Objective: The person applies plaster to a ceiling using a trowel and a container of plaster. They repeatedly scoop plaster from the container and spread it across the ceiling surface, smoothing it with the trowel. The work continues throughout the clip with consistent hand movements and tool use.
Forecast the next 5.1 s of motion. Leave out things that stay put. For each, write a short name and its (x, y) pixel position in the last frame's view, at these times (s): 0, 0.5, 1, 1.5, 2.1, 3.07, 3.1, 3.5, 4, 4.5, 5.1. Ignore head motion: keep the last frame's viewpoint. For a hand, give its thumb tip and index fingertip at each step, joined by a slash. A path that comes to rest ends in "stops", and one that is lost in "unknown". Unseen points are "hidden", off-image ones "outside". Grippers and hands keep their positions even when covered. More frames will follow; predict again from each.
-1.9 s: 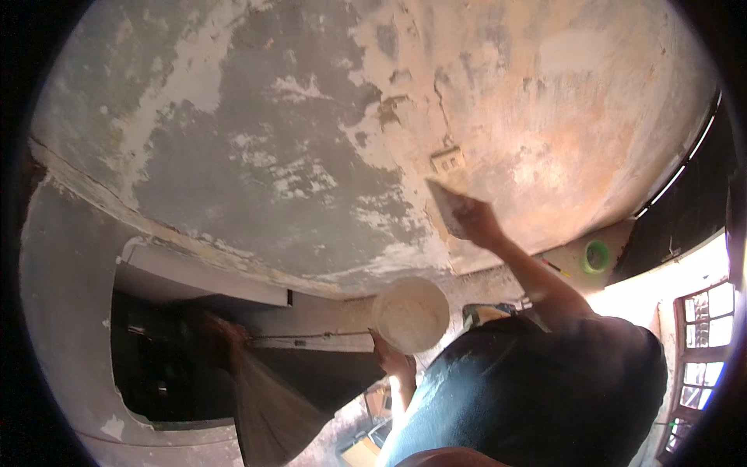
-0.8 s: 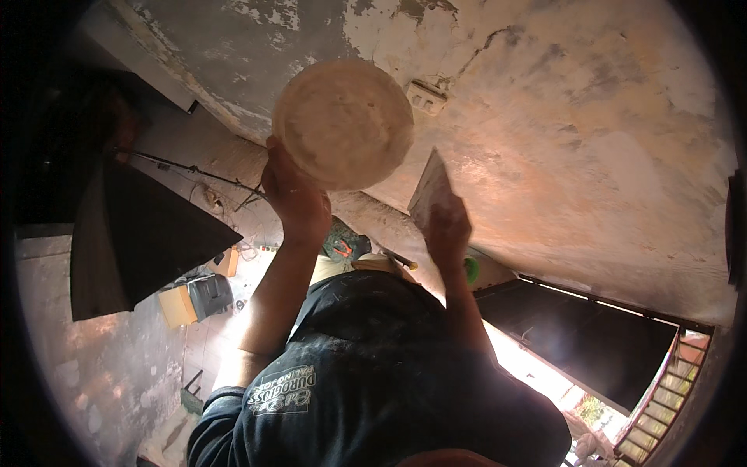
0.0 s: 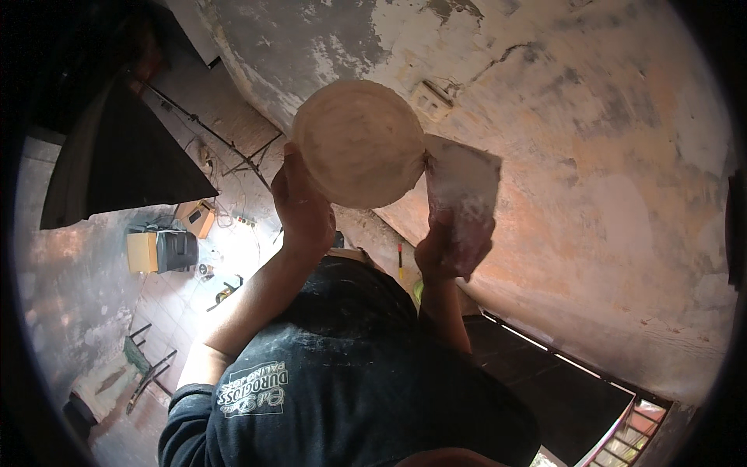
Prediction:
round white plaster container: (357, 144) (359, 133) (351, 135) (369, 152) (327, 147) (352, 145) (354, 143) (363, 117) (352, 133) (363, 135) (359, 140)
red plastering scraper: (462, 198) (417, 185) (461, 191) (452, 186) (456, 193) (448, 213) (448, 213) (417, 208) (447, 207) (422, 224) (422, 225)
left hand: (288, 146)/(314, 138) (284, 138)/(317, 130) (279, 139)/(304, 130) (302, 146)/(326, 140) (278, 164)/(269, 148) (309, 134)/(305, 118) (317, 136)/(304, 116) (320, 122)/(325, 126) (289, 137)/(315, 131) (311, 133)/(333, 137) (313, 123)/(333, 125)
right hand: (444, 209)/(453, 203) (405, 194)/(411, 181) (457, 210)/(465, 194) (450, 203)/(456, 188) (467, 205)/(470, 189) (460, 211)/(463, 178) (459, 211)/(461, 178) (437, 207)/(436, 180) (464, 215)/(471, 191) (437, 229)/(443, 199) (437, 216)/(429, 188)

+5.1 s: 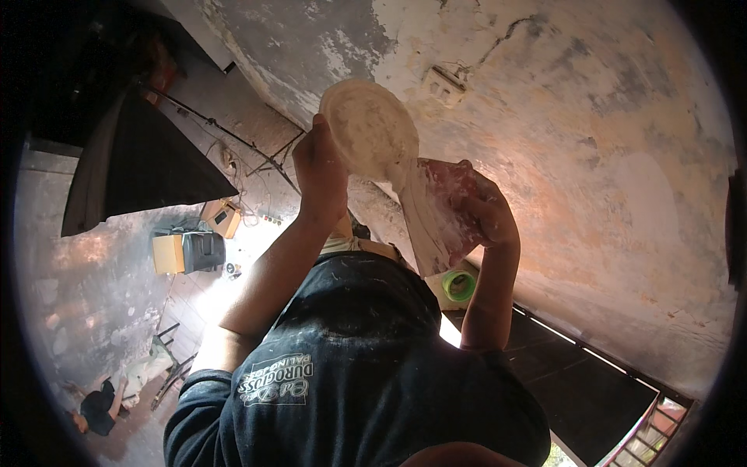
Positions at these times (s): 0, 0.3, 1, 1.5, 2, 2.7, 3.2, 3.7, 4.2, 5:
round white plaster container: (369, 130) (368, 122) (344, 161) (296, 168) (292, 158) (283, 158) (271, 171) (267, 175) (257, 173) (260, 175)
red plastering scraper: (440, 212) (430, 230) (506, 174) (467, 101) (505, 37) (448, 84) (429, 76) (416, 24) outside outside
left hand: (321, 116)/(343, 116) (318, 111)/(342, 110) (284, 154)/(309, 141) (266, 183)/(259, 160) (244, 141)/(271, 136) (240, 138)/(265, 137) (231, 149)/(255, 148) (227, 161)/(245, 156) (233, 174)/(242, 158) (232, 162)/(248, 157)
right hand: (455, 203)/(445, 175) (451, 220)/(432, 186) (527, 190)/(522, 148) (474, 122)/(490, 112) (501, 49)/(513, 46) (454, 96)/(461, 93) (431, 87)/(441, 86) (400, 33)/(451, 32) outside outside

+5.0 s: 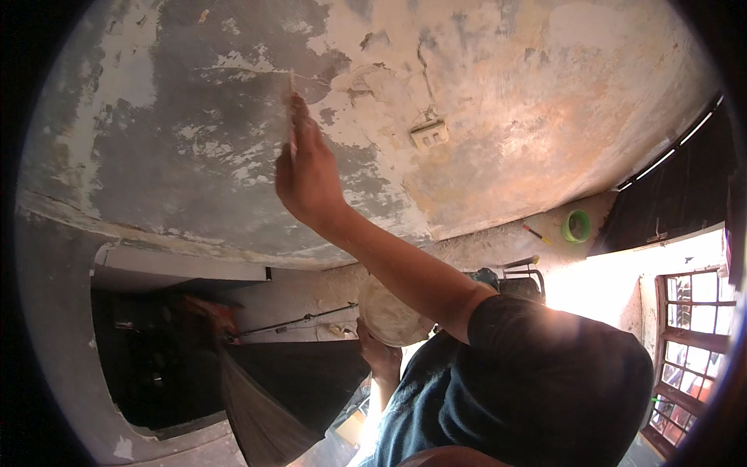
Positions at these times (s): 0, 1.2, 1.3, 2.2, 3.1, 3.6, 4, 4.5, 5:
round white plaster container: (393, 312) (391, 312) (390, 310) (388, 310) (393, 299) stops
red plastering scraper: (292, 113) (400, 108) (382, 104) (284, 99) (381, 89) (309, 94) (311, 9) outside (271, 34)
left hand: (367, 323)/(371, 310) (381, 328)/(362, 319) (376, 328)/(365, 315) (386, 326)/(360, 314) (368, 319)/(364, 305) (355, 312)/(366, 296) (354, 316)/(366, 297) (380, 318)/(371, 304) (359, 315)/(370, 295)
right hand: (289, 151)/(308, 93) (394, 116)/(421, 84) (374, 110)/(396, 73) (283, 138)/(292, 95) (379, 110)/(378, 55) (328, 114)/(307, 67) (304, 48)/(295, 1) outside (297, 44)/(265, 17)

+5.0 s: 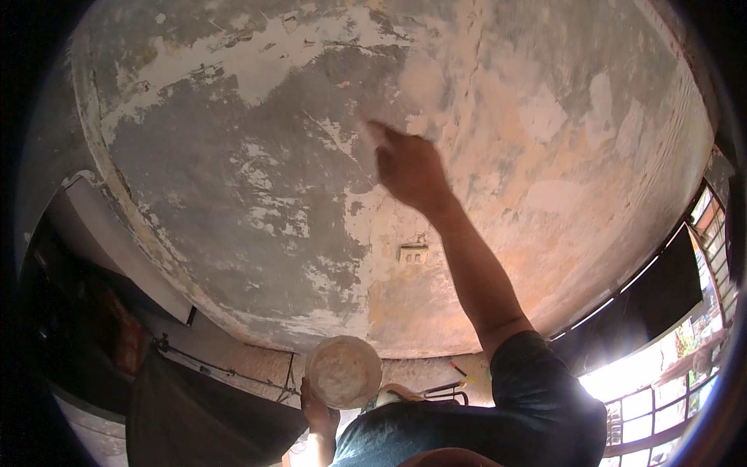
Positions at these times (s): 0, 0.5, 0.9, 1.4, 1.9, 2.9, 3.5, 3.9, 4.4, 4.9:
round white plaster container: (343, 372) (351, 372) (347, 372) (346, 378) (345, 384) (346, 386) (340, 390) (336, 394) (337, 391) (343, 385)
red plastering scraper: (373, 133) (404, 106) (430, 70) (387, 183) (380, 207) (362, 234) (326, 244) (393, 205) (361, 234) (320, 218)
left hand: (304, 380)/(317, 366) (324, 384)/(323, 370) (308, 381)/(319, 369) (315, 393)/(313, 383) (312, 397)/(307, 387) (310, 393)/(317, 383) (300, 395)/(313, 384) (296, 402)/(311, 389) (300, 401)/(308, 388) (305, 391)/(314, 381)
right hand: (385, 151)/(375, 119) (393, 135)/(373, 104) (443, 101)/(429, 66) (389, 201)/(383, 173) (352, 225)/(367, 202) (363, 257)/(368, 227) (321, 269)/(325, 239) (379, 223)/(394, 197) (355, 254)/(363, 226) (318, 245)/(316, 219)

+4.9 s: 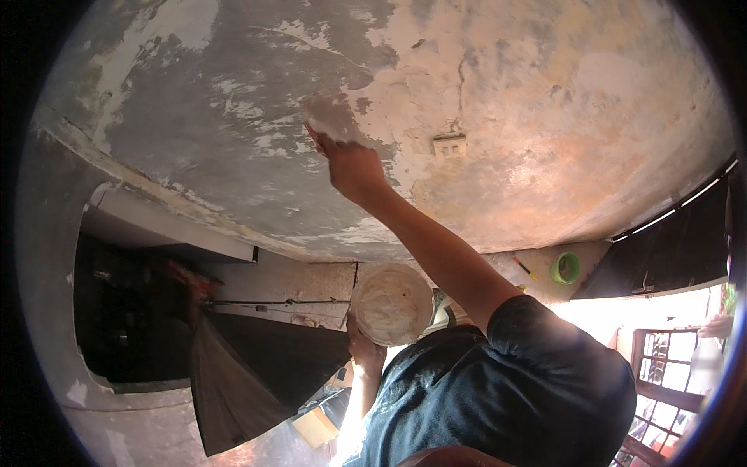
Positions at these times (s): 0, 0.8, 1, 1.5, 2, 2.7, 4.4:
round white plaster container: (391, 304) (399, 280) (395, 257) (367, 235) (351, 225) (358, 227) (408, 226)
red plastering scraper: (331, 125) (485, 209) (510, 196) (490, 183) (452, 202) (461, 199) (508, 216)
left hand: (351, 315)/(362, 302) (352, 297)/(363, 282) (346, 282)/(358, 262) (327, 286)/(332, 264) (320, 288)/(326, 263) (326, 292)/(330, 265) (378, 264)/(382, 239)
right hand: (336, 155)/(328, 128) (504, 205)/(498, 192) (529, 189)/(526, 167) (518, 166)/(500, 137) (479, 184)/(450, 162) (483, 183)/(461, 157) (513, 186)/(475, 187)

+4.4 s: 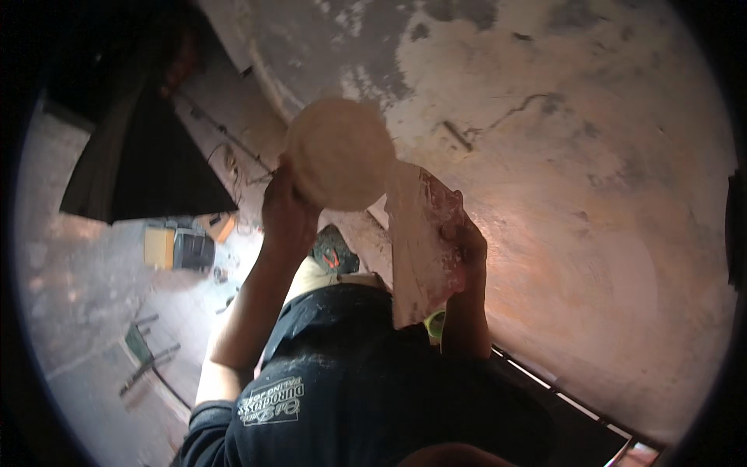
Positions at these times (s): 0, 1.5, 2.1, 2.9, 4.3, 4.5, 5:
round white plaster container: (340, 153) (285, 216) (259, 211) (262, 213) (264, 217) (271, 215) (275, 214)
red plastering scraper: (423, 239) (403, 117) (359, 14) (381, 67) (366, 24) (433, 111) (448, 79)
left hand: (282, 156)/(311, 141) (247, 195)/(267, 197) (228, 190)/(250, 189) (229, 191)/(252, 192) (234, 195)/(256, 195) (235, 196)/(257, 196) (241, 192)/(264, 196)
right hand: (453, 224)/(427, 187) (398, 125)/(420, 125) (329, 34)/(377, 22) (359, 77)/(408, 71) (342, 40)/(392, 23) (412, 109)/(462, 112) (412, 79)/(476, 91)

